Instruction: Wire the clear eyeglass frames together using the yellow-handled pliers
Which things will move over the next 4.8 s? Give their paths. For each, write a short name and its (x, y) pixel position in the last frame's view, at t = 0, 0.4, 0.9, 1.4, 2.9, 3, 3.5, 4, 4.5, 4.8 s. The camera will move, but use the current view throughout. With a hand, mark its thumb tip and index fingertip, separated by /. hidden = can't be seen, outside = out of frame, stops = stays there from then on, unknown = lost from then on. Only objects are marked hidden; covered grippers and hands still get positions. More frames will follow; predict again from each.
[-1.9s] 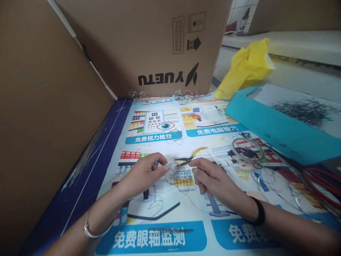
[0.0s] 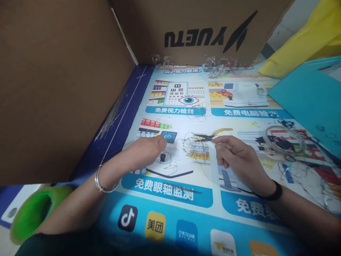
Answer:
yellow-handled pliers: (210, 137) (210, 137) (210, 137) (213, 137) (246, 134) (243, 134) (231, 145) (230, 146) (228, 147) (231, 144)
thin looped wire frame: (195, 149) (195, 148) (198, 149) (207, 145) (217, 148) (215, 144) (214, 146) (214, 147) (214, 145) (211, 145)
left hand: (158, 148)/(159, 149) (161, 149)/(162, 153) (158, 134)/(165, 137) (215, 101)/(220, 108) (237, 127)/(235, 134) (231, 117)/(230, 124) (225, 107)/(228, 115) (226, 111)/(226, 118) (226, 108)/(223, 117) (229, 106)/(223, 116)
right hand: (215, 145)/(212, 142) (216, 145)/(212, 142) (229, 135)/(222, 129) (222, 143)/(218, 136) (236, 135)/(235, 146) (239, 136)/(234, 149) (230, 146)/(220, 160) (227, 147)/(222, 161) (222, 149)/(223, 156) (226, 146)/(227, 153)

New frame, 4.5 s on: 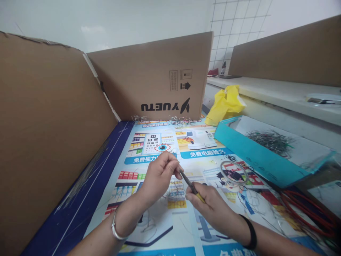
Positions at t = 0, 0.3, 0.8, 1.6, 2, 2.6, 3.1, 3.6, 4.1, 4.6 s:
yellow-handled pliers: (193, 189) (195, 187) (192, 188) (190, 189) (191, 192) (193, 192) (198, 175) (196, 178) stops
left hand: (178, 160)/(178, 167) (179, 159)/(178, 166) (175, 159)/(176, 163) (177, 165)/(180, 164) (177, 165)/(181, 164) (177, 163)/(180, 169) (176, 164)/(178, 167) (177, 165)/(177, 169) (176, 169)/(178, 173) (178, 173)/(179, 174)
right hand: (187, 193)/(191, 200) (189, 189)/(193, 196) (186, 192)/(190, 203) (185, 193)/(188, 205) (184, 197)/(189, 208) (187, 194)/(191, 197) (193, 181)/(198, 182) (192, 182)/(197, 186) (189, 184)/(196, 187) (191, 181)/(196, 186)

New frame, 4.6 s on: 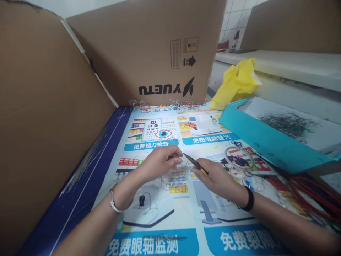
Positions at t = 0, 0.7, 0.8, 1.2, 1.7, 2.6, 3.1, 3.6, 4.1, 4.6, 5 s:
yellow-handled pliers: (198, 166) (198, 166) (198, 166) (198, 167) (197, 167) (198, 167) (194, 172) stops
left hand: (180, 159)/(181, 160) (163, 165)/(164, 164) (163, 165)/(164, 166) (165, 167)/(166, 170) (168, 167)/(167, 171) (167, 171)/(166, 177) (166, 172)/(165, 178) (167, 173)/(166, 179) (168, 174)/(166, 180) stops
right hand: (193, 168)/(199, 173) (194, 168)/(198, 169) (195, 169)/(198, 169) (194, 169)/(198, 169) (194, 169)/(197, 170) (194, 170)/(198, 173) (188, 175)/(191, 183) (190, 173)/(195, 182) (186, 175)/(191, 183) (189, 175)/(195, 184) (188, 174)/(192, 182)

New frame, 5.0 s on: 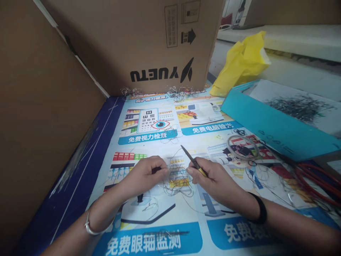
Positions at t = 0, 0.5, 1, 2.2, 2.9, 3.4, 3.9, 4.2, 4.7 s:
yellow-handled pliers: (196, 164) (196, 163) (195, 165) (192, 167) (190, 169) (190, 171) stops
thin looped wire frame: (178, 178) (177, 179) (177, 179) (177, 185) (177, 188) (177, 189) (177, 190) stops
left hand: (167, 170)/(166, 177) (167, 169)/(166, 175) (168, 170)/(168, 173) (170, 171)/(171, 171) (168, 172)/(170, 173) (167, 173)/(171, 174) (165, 176)/(171, 173) (165, 177)/(171, 174) (167, 175)/(171, 174)
right hand: (189, 168)/(194, 176) (190, 167)/(193, 175) (188, 169)/(193, 176) (193, 169)/(194, 167) (192, 172)/(194, 170) (191, 172)/(193, 171) (192, 173)/(194, 172) (193, 171)/(194, 172) (196, 167)/(195, 168)

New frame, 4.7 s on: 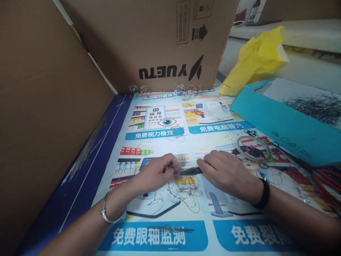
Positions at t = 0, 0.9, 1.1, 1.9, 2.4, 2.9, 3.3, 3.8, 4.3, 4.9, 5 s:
right hand: (203, 166)/(202, 167) (201, 166)/(199, 167) (201, 167)/(199, 166) (200, 166)/(198, 166) (198, 166)/(196, 164) (203, 170)/(196, 168) (207, 171)/(198, 169) (206, 174)/(202, 174) (207, 173)/(202, 174) (209, 171)/(202, 172) (209, 171)/(202, 172)

